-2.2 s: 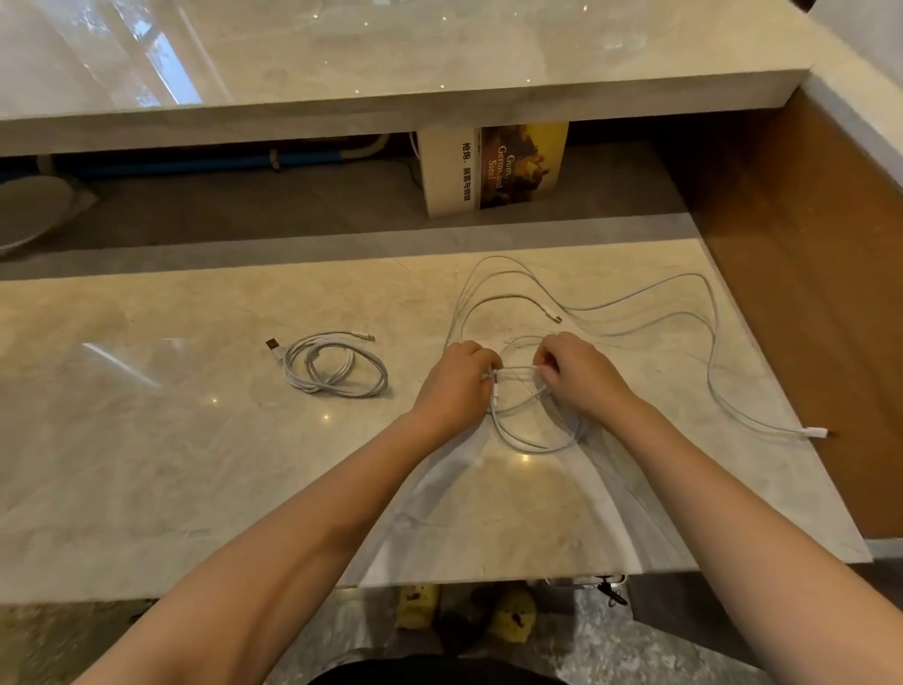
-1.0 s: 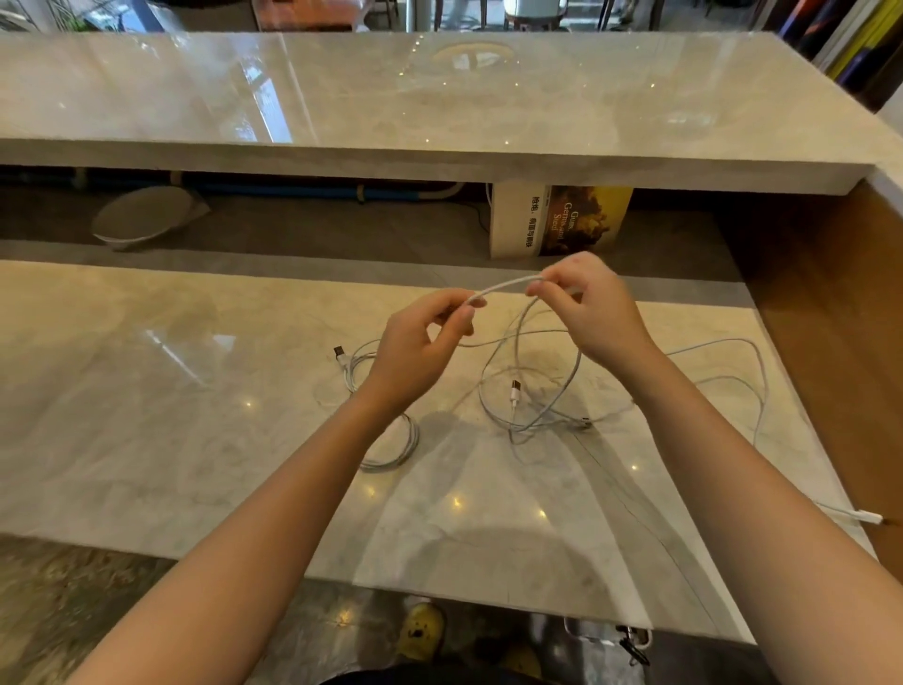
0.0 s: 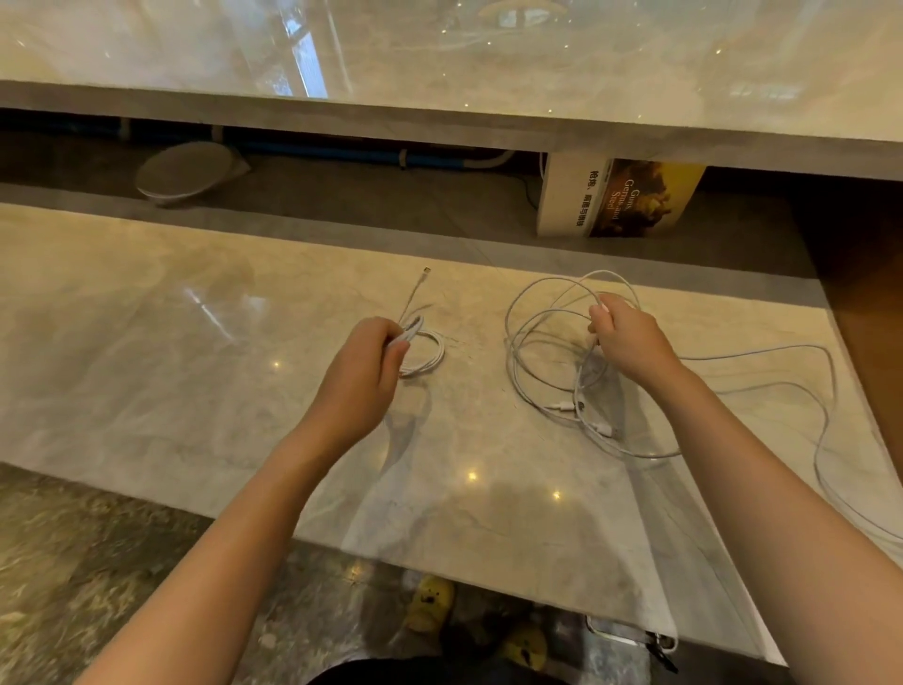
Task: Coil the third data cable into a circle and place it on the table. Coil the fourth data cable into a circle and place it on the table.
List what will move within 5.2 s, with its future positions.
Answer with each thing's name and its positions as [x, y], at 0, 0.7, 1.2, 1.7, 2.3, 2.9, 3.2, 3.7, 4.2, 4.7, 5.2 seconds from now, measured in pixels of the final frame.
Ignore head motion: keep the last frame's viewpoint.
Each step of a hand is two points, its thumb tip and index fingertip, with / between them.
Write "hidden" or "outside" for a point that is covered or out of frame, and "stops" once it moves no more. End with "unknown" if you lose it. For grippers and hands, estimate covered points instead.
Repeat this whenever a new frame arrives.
white data cable: [406, 333] [371, 281] [406, 289] [429, 288] [447, 307] [458, 321] [444, 324] [426, 327] [401, 334] [411, 351] [414, 353]
white data cable: [564, 360] [578, 344] [578, 344] [578, 344] [578, 344] [578, 344] [578, 344] [578, 344] [578, 344] [578, 344] [563, 341]
left hand: [402, 334]/[402, 344] [327, 249]/[347, 260] [368, 275]/[387, 283] [384, 270]/[404, 276] [423, 275]/[432, 291] [418, 285]/[439, 272] [411, 286]/[436, 311] [394, 295]/[380, 272] [375, 317]/[375, 304] [388, 329]/[385, 315] [526, 375]/[521, 378]
right hand: [594, 304]/[591, 306] [466, 342]/[463, 348] [454, 320]/[436, 304] [456, 317]/[444, 300] [462, 327]/[447, 313] [488, 281]/[465, 291] [476, 286]/[455, 293] [455, 296]/[437, 301] [430, 309]/[419, 302] [433, 331]/[437, 325] [547, 391]/[551, 388]

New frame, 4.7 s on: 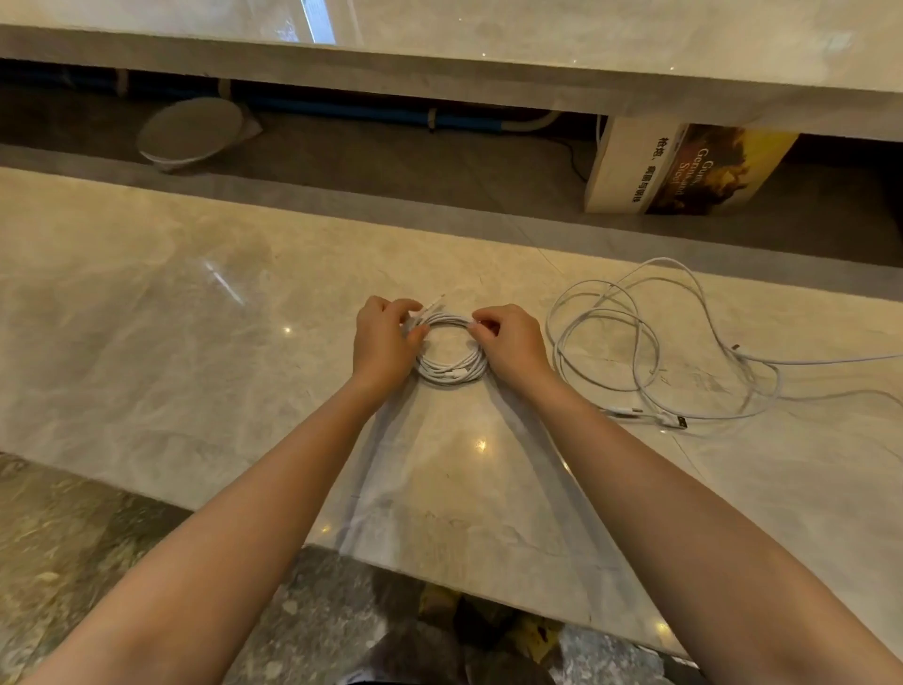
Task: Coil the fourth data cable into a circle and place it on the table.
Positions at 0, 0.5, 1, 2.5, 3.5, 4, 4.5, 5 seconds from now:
white data cable: [450, 349] [466, 364] stops
white data cable: [621, 346] [623, 340] [626, 339] [507, 254] [576, 266] [431, 153] [458, 217] [552, 264]
left hand: [421, 319]/[417, 303] [579, 377]/[572, 381] [538, 337]/[557, 328] [517, 231]/[506, 244] [544, 217]/[569, 254] [360, 86]/[397, 89] [521, 210]/[517, 231] [559, 207]/[545, 242]
right hand: [471, 322]/[474, 315] [600, 395]/[603, 391] [645, 360]/[632, 360] [550, 264]/[547, 255] [597, 207]/[593, 263] [643, 250]/[630, 277] [526, 241]/[530, 209] [573, 220]/[529, 231]

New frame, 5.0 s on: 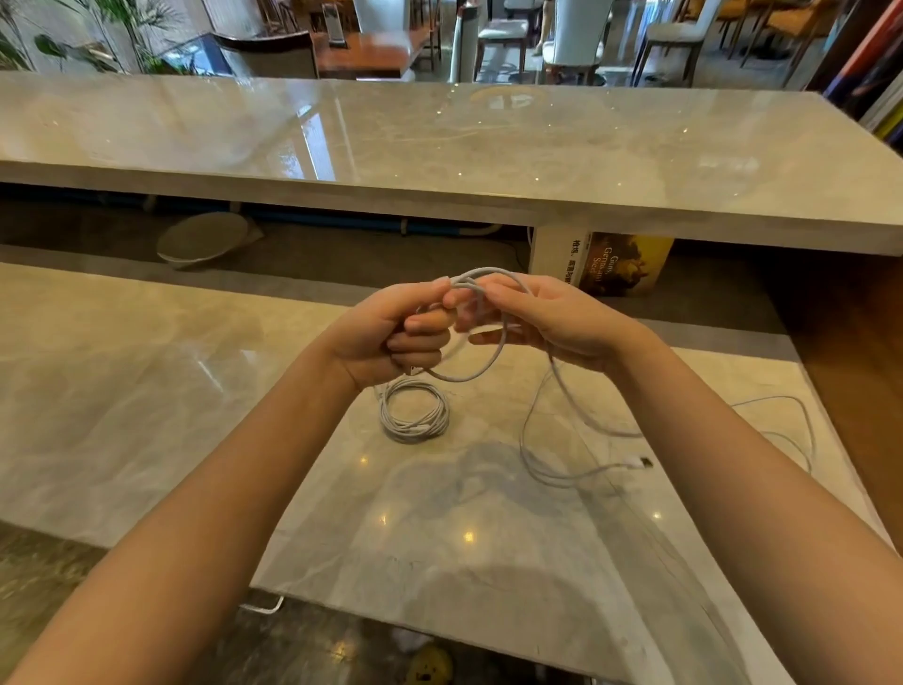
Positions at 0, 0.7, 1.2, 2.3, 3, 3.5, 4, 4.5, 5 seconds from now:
white data cable: [468, 325] [469, 310] [485, 310] [498, 310] [379, 242] [457, 296] [481, 341] stops
left hand: [462, 286]/[455, 308] [429, 272]/[442, 290] [443, 279]/[462, 290] [453, 272]/[469, 298] [330, 223]/[342, 230] [448, 285]/[456, 298] [456, 305]/[472, 320] [455, 299]/[462, 325] [473, 295]/[476, 318]
right hand: [482, 296]/[455, 304] [500, 310]/[478, 310] [505, 280]/[484, 295] [525, 278]/[512, 305] [575, 321]/[565, 332] [449, 327]/[446, 328] [494, 277]/[496, 274] [489, 297]/[474, 320] [488, 323]/[488, 281]

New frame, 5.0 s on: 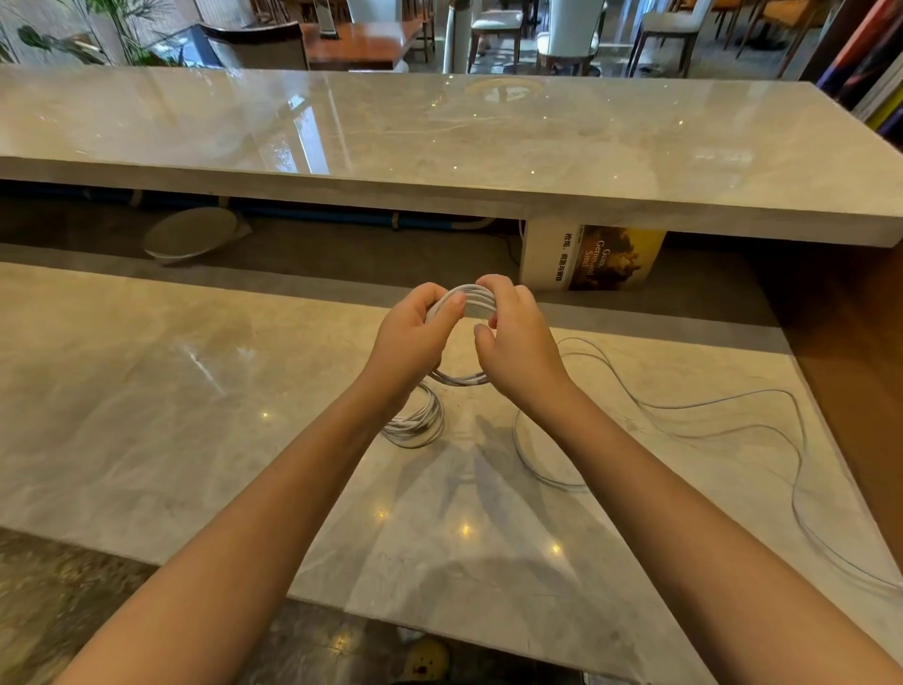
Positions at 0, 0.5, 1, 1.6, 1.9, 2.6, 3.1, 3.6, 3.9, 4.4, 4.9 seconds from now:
white data cable: [463, 335] [446, 337] [439, 342] [437, 356] [438, 350] [436, 336] [444, 338] [470, 353] [463, 354] [461, 355] [460, 343]
left hand: [461, 289]/[463, 313] [422, 288]/[428, 321] [415, 296]/[422, 304] [423, 302]/[440, 293] [423, 321]/[427, 304] [409, 305]/[425, 302] [418, 310]/[434, 321] [441, 340]/[460, 340] [433, 340]/[449, 333] [436, 336]/[455, 333] [432, 324]/[461, 323]
right hand: [477, 318]/[477, 275] [457, 330]/[473, 354] [491, 326]/[488, 332] [466, 374]/[455, 375] [477, 358]/[467, 358] [470, 353]/[461, 346] [473, 333]/[456, 331] [495, 338]/[473, 338] [497, 338]/[474, 343] [519, 316]/[493, 329] [531, 293]/[513, 303]

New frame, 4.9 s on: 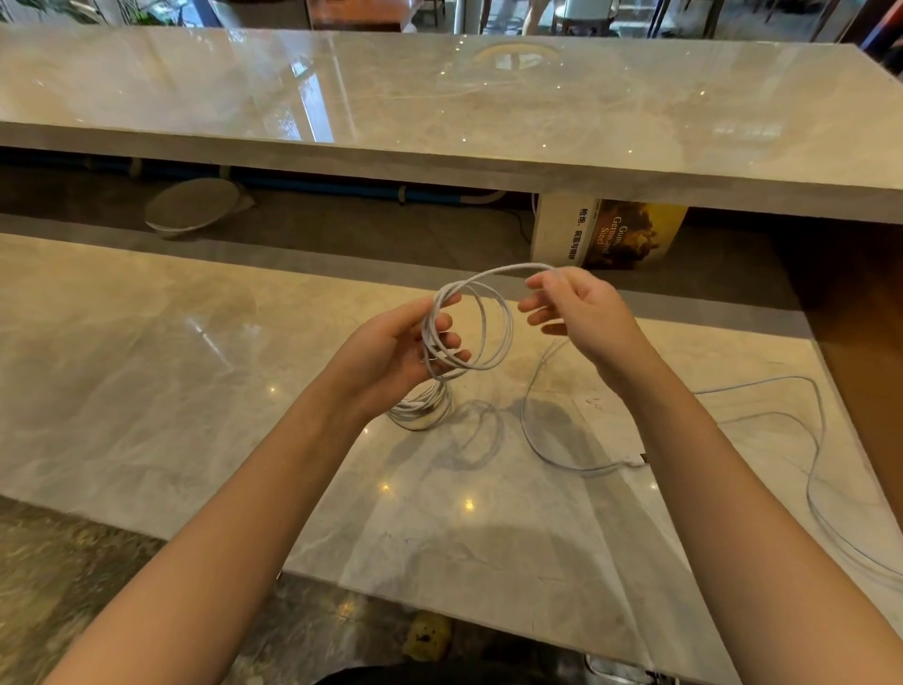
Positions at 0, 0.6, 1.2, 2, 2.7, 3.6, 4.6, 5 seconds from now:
white data cable: [468, 323] [462, 329] [469, 303] [476, 332] [464, 325] [463, 330] [417, 372] [413, 383]
left hand: [439, 303]/[470, 302] [433, 301]/[461, 297] [427, 285]/[454, 273] [449, 299]/[472, 296] [424, 298]/[446, 297] [438, 290]/[458, 298] [394, 372]/[408, 350] [379, 385]/[389, 362]
right hand: [544, 272]/[525, 282] [520, 324]/[520, 346] [518, 325]/[513, 320] [504, 358]/[499, 378] [488, 338]/[475, 329] [468, 338]/[460, 336] [442, 358]/[441, 354] [435, 362]/[435, 359]

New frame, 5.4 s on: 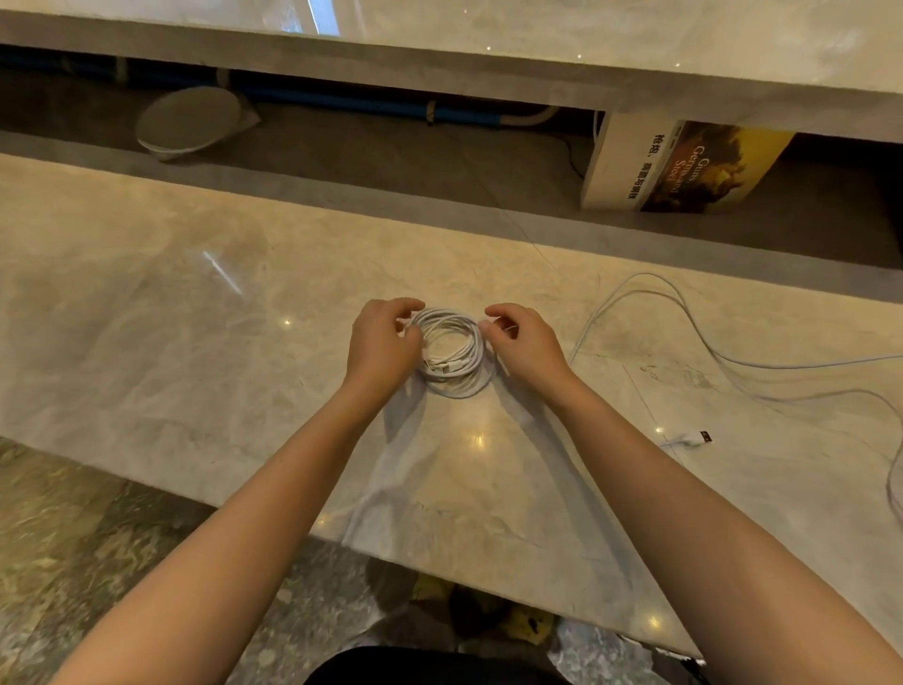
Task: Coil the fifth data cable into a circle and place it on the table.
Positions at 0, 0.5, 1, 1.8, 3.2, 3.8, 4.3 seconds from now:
white data cable: [755, 364] [749, 364] [766, 366] [619, 375] [650, 199] [587, 105] [573, 193]
left hand: [410, 322]/[420, 300] [610, 442]/[608, 424] [590, 370]/[571, 340] [506, 135]/[556, 123] [614, 44]/[670, 92] outside [589, 166]/[596, 212]
right hand: [482, 321]/[484, 309] [640, 452]/[650, 445] [618, 424]/[610, 435] [581, 280]/[569, 317] [692, 7]/[680, 156] [676, 83]/[616, 182] [598, 202]/[595, 190]

